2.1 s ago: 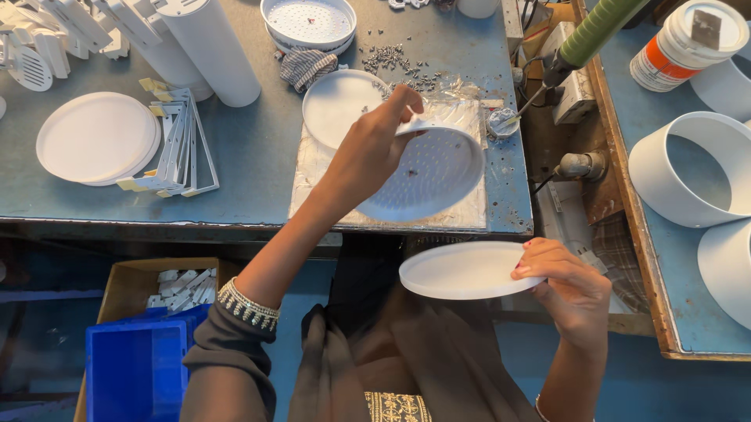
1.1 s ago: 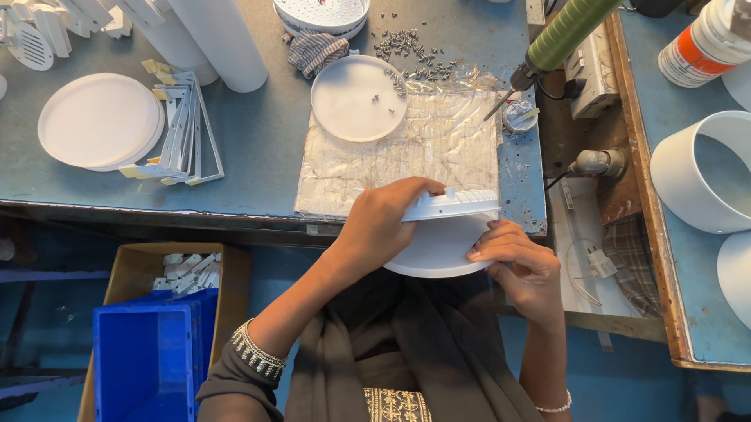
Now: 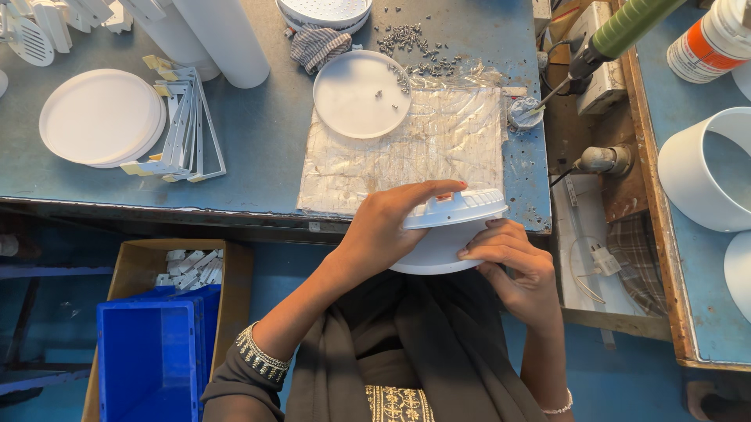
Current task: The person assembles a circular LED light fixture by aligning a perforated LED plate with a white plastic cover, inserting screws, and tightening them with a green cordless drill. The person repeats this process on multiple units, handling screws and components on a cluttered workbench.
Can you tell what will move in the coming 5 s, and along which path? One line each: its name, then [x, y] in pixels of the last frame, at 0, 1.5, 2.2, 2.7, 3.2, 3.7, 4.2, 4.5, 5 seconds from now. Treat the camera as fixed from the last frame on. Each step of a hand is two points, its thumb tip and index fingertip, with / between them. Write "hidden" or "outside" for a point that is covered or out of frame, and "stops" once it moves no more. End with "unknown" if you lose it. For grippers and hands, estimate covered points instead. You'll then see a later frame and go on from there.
perforated round LED plate: [452, 210] [446, 219] [421, 184] [439, 180] [445, 180] [440, 176] [432, 148] [450, 163] [461, 173]
white round plastic cover: [439, 249] hidden [428, 199] [441, 183] [447, 182] [442, 179] [439, 160] hidden hidden
left hand: [444, 225]/[460, 182] [454, 248]/[472, 219] [420, 205]/[418, 170] [380, 188]/[381, 144] [383, 189]/[386, 149] [389, 182]/[398, 160] [429, 173]/[424, 136] [445, 182]/[444, 148] [445, 206]/[449, 169]
right hand: [472, 264]/[466, 254] [459, 221]/[505, 196] [465, 211]/[492, 179] [486, 193]/[478, 163] [478, 192]/[477, 156] [477, 192]/[468, 159] [462, 154]/[454, 154] [468, 153]/[462, 146] [479, 147]/[470, 142]

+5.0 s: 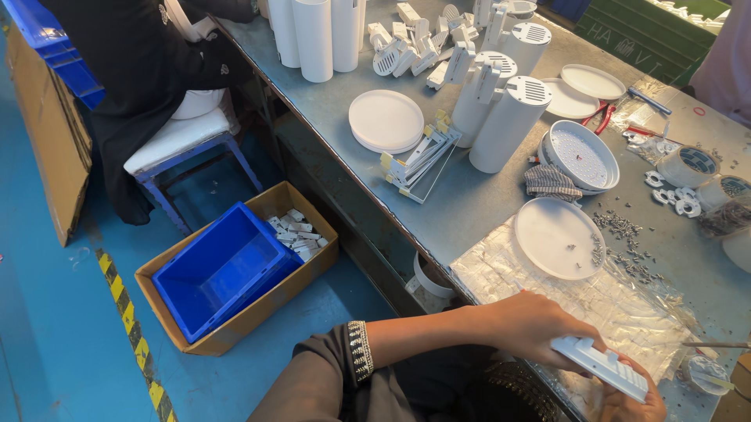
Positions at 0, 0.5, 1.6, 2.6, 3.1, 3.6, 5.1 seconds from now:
perforated round LED plate: [600, 365] [587, 358] [560, 353] [546, 352] stops
white round tray with screws: [560, 238] [560, 238] [558, 238] [569, 276] stops
left hand: [576, 377]/[601, 352] [561, 369]/[589, 343] [538, 377]/[576, 361] [525, 375]/[564, 365] stops
right hand: [627, 360]/[618, 348] [604, 358]/[603, 347] [560, 294]/[560, 271] [610, 305]/[609, 295] [602, 295]/[599, 276] [610, 288]/[601, 275] [611, 284]/[608, 280]

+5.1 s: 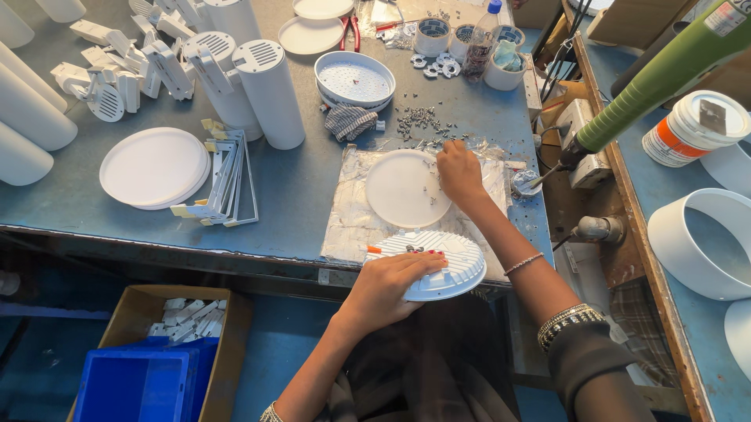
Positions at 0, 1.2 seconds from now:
perforated round LED plate: [427, 265] [445, 256]
left hand: [429, 293]/[441, 263] [438, 284]/[450, 247]
right hand: [442, 166]/[439, 164] [494, 187]/[487, 186]

